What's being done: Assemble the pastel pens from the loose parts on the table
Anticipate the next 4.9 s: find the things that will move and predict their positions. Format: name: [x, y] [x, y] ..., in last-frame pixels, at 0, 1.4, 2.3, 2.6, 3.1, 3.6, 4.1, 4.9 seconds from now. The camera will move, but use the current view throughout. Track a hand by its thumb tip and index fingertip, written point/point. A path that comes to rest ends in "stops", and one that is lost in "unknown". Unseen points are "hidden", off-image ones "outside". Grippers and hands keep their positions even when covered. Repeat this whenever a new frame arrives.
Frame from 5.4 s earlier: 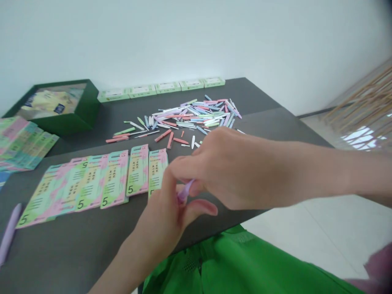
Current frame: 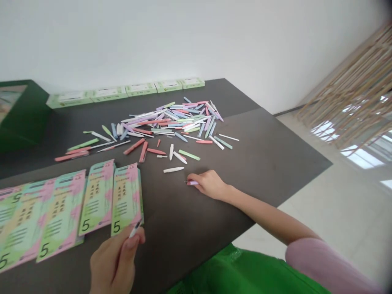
white pen refill with purple end piece: hidden [142, 213] [154, 205] [152, 207] [140, 200] [132, 195] [138, 201] [122, 218]
purple pen barrel: [193, 183] hidden [217, 154] stops
small metal spring: hidden hidden hidden hidden hidden [182, 190] [182, 190] [163, 193]
right hand: [187, 185]/[189, 181] [187, 180]/[193, 175] [191, 177]/[197, 171] [194, 182]/[196, 174] [180, 179]/[180, 179] [182, 191]/[180, 183] [183, 197]/[186, 190] [171, 183]/[169, 192]

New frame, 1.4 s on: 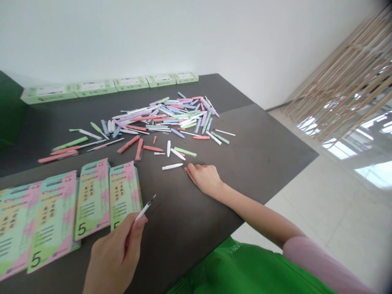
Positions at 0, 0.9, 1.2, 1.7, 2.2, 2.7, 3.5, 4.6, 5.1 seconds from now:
white pen refill with purple end piece: [143, 212] [156, 203] [154, 205] [142, 198] [131, 195] [138, 200] [126, 217] [143, 222] [149, 224]
small metal spring: hidden hidden hidden hidden [181, 187] [181, 187] [170, 189] [178, 202] [184, 208]
left hand: [143, 222]/[144, 225] [152, 215]/[153, 217] [152, 216]/[152, 218] [138, 210]/[139, 200] [127, 206]/[140, 202] [137, 207]/[139, 197] [112, 232]/[122, 218] [127, 236]/[132, 220] [130, 234]/[134, 220]
right hand: [186, 176]/[191, 171] [190, 174]/[195, 168] [192, 178]/[194, 171] [179, 175]/[179, 176] [181, 187]/[179, 180] [183, 194]/[185, 187] [177, 177]/[175, 187] [185, 188]/[186, 202] [188, 197]/[192, 209]

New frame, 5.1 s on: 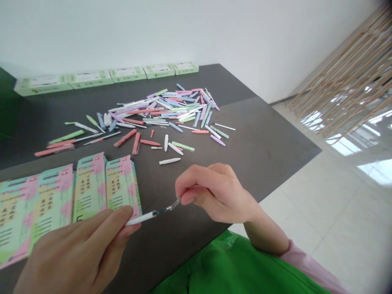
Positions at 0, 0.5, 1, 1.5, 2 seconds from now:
white pen refill with purple end piece: [144, 217] [155, 221] [149, 214] [149, 207] [149, 203]
small metal spring: [175, 204] [172, 214] [165, 202] [165, 197] [164, 192]
left hand: [123, 227]/[129, 214] [136, 236]/[152, 232] [140, 225]/[152, 220] unknown
right hand: [179, 192]/[183, 205] [177, 213]/[181, 214] [163, 214]/[164, 198] [216, 150]/[221, 143] [216, 146]/[220, 140]

